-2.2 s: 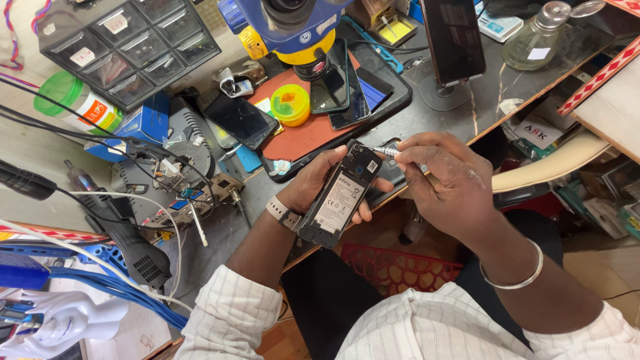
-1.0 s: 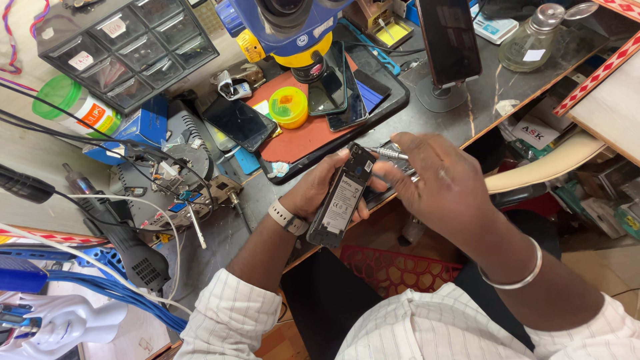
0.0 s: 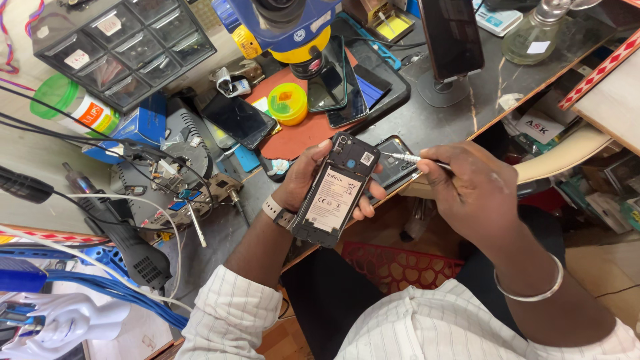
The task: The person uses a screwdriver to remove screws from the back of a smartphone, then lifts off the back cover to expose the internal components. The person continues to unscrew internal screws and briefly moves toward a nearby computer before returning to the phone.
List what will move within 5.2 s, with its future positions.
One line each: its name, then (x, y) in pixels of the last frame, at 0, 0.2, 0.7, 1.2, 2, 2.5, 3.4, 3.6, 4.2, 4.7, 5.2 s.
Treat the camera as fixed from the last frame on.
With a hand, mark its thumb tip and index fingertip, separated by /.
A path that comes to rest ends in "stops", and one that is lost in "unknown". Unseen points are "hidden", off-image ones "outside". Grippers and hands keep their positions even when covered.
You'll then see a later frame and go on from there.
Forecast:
silver precision screwdriver: (420, 160) (425, 165) (404, 173) (407, 157) (403, 171) (426, 157) (399, 159) (363, 173) (360, 173) (375, 156) (392, 137)
small black motherboard cover plate: (354, 154) (353, 152) (352, 147) (347, 141) (352, 146) (352, 152) (356, 147) (348, 144) (349, 147) (353, 147) (370, 126)
left hand: (324, 137)/(379, 167) (321, 138)/(377, 167) (323, 134)/(373, 157) (323, 131)/(366, 146) (326, 132)/(377, 160) (322, 136)/(381, 167) (331, 135)/(373, 155) (334, 133)/(363, 161) (334, 138)/(373, 164) (333, 136)/(371, 162) (329, 135)/(370, 151)
right hand: (419, 161)/(427, 154) (424, 163)/(436, 159) (399, 174)/(407, 164) (381, 172)/(399, 137) (407, 180)/(404, 174) (429, 163)/(436, 158) (386, 159)/(392, 133) (361, 165)/(353, 124) (365, 177)/(358, 132) (375, 163)/(364, 131) (392, 130)/(380, 113)

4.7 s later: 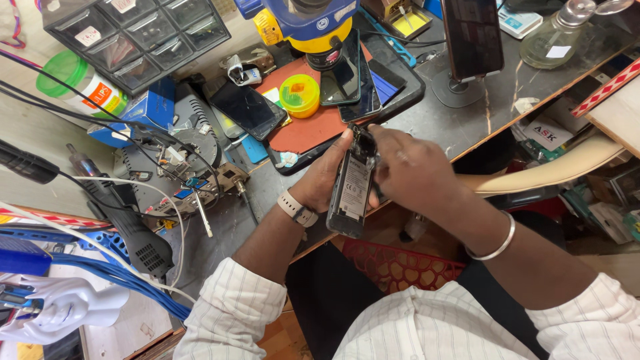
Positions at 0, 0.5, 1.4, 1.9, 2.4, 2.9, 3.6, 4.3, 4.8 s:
opened black Infinix smartphone: (352, 182) (345, 182) (337, 175) (342, 163) (349, 147) (359, 153) stops
silver precision screwdriver: (386, 154) (405, 136) (423, 130) (410, 158) (405, 168) (378, 141) (379, 132) (383, 139) (374, 141)
small black motherboard cover plate: (364, 143) (383, 122) (405, 146) hidden hidden hidden hidden hidden hidden
left hand: (343, 131)/(380, 160) (340, 130)/(380, 149) (328, 122)/(371, 144) (311, 118)/(362, 121) (309, 118)/(378, 121) (335, 134)/(372, 142) (338, 134)/(377, 146) stops
right hand: (385, 161)/(376, 128) (405, 128)/(394, 110) (393, 145)/(402, 136) (377, 171)/(382, 157) (381, 175)/(389, 168) (353, 142)/(358, 128) (361, 144)/(371, 129) (359, 142)/(363, 132) (358, 144)/(360, 133)

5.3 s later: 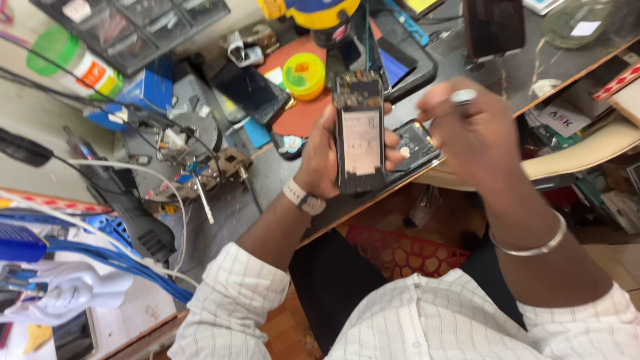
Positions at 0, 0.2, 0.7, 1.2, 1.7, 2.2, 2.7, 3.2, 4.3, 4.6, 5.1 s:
opened black Infinix smartphone: (360, 132) (344, 121) (342, 120) (344, 121) (344, 121) (341, 121) (330, 114) (330, 112) (344, 120) stops
silver precision screwdriver: (460, 105) (465, 141) (419, 163) (402, 170) (390, 165) (388, 144) (387, 145) (425, 129) (400, 163) (390, 163) (400, 166)
left hand: (327, 101)/(385, 109) (310, 94)/(370, 93) (310, 95)/(367, 90) (312, 98)/(366, 90) (316, 103)/(360, 89) (309, 100)/(360, 90) (298, 97)/(345, 85) (296, 96)/(345, 84) (316, 105)/(359, 89) stops
right hand: (422, 101)/(418, 109) (467, 114)/(452, 134) (416, 168)/(425, 157) (396, 175)/(404, 162) (384, 169)/(386, 145) (379, 166)/(386, 145) (375, 157)/(398, 132) (420, 135)/(428, 117) (387, 166)/(393, 149) (383, 165)/(388, 158) (389, 176)/(386, 155)

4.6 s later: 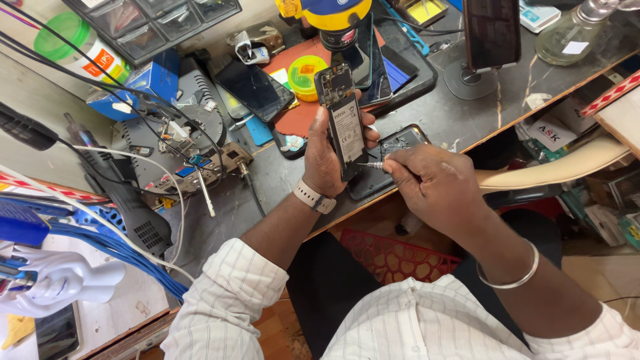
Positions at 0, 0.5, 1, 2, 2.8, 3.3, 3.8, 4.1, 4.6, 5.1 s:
opened black Infinix smartphone: (342, 123) (342, 121) (340, 118) (363, 136) (347, 126) (351, 128) (342, 124) (339, 120) (338, 120) (357, 133)
silver precision screwdriver: (390, 166) (399, 169) (396, 165) (417, 167) (414, 183) (406, 183) (407, 174) (409, 169) (411, 167) (416, 166)
left hand: (317, 107)/(358, 93) (314, 106)/(358, 93) (315, 103)/(356, 91) (344, 110)/(386, 120) (311, 93)/(374, 105) (323, 100)/(373, 108) (313, 103)/(362, 99) (309, 105)/(356, 94) (308, 103)/(355, 92) (330, 104)/(378, 114)
right hand: (383, 167)/(388, 161) (388, 178)/(387, 157) (388, 168)/(384, 144) (419, 173)/(419, 166) (411, 184)/(419, 175) (401, 187)/(410, 182) (391, 186)/(404, 160) (391, 183)/(401, 146) (400, 178)/(401, 153) (417, 173)/(413, 164)

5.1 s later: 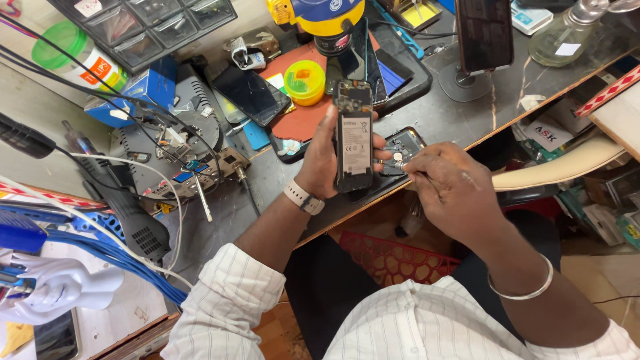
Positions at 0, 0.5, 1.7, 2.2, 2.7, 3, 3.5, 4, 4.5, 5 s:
opened black Infinix smartphone: (354, 136) (350, 133) (343, 128) (342, 128) (352, 135) (353, 138) (349, 132) (348, 130) (331, 123) (333, 123)
silver precision screwdriver: (412, 168) (400, 188) (399, 179) (401, 178) (411, 172) (409, 180) (395, 187) (393, 183) (387, 174) (390, 173)
left hand: (327, 108)/(374, 117) (312, 101)/(370, 116) (315, 108)/(359, 105) (313, 107)/(357, 104) (325, 109)/(371, 118) (325, 107)/(373, 122) (316, 104)/(369, 116) (317, 106)/(365, 110) (300, 106)/(345, 101) (302, 106)/(348, 100)
right hand: (413, 175)/(409, 167) (397, 192)/(405, 182) (381, 190)/(387, 157) (385, 188)/(388, 167) (417, 177)/(408, 170) (406, 187)/(411, 178) (393, 191)/(398, 182) (383, 192)/(380, 175) (376, 180)/(373, 172) (374, 184)/(382, 148)

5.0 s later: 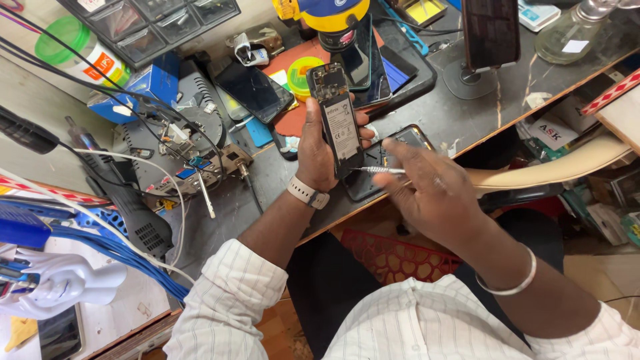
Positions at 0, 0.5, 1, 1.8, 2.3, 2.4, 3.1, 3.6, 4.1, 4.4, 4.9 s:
opened black Infinix smartphone: (336, 120) (337, 120) (351, 133) (349, 130) (344, 125) (340, 123) (338, 122) (358, 135) (356, 133) (356, 132) (351, 129)
silver precision screwdriver: (394, 171) (412, 164) (411, 172) (405, 178) (395, 167) (398, 167) (400, 164) (408, 166) (386, 190) (382, 190) (379, 187)
left hand: (305, 103)/(351, 97) (303, 97)/(353, 98) (313, 97)/(371, 119) (301, 95)/(377, 110) (313, 104)/(363, 105) (309, 104)/(358, 101) (308, 103)/(356, 99) (325, 103)/(379, 119) (319, 101)/(376, 118) (321, 102)/(376, 117) (315, 102)/(368, 113)
right hand: (377, 182)/(385, 146) (414, 170)/(408, 166) (407, 175)/(411, 168) (398, 179)/(409, 172) (389, 174)/(391, 168) (391, 184)/(388, 174) (386, 175)/(397, 149) (408, 174)/(408, 168) (379, 194)/(389, 186) (374, 195)/(383, 185) (369, 194)/(378, 187)

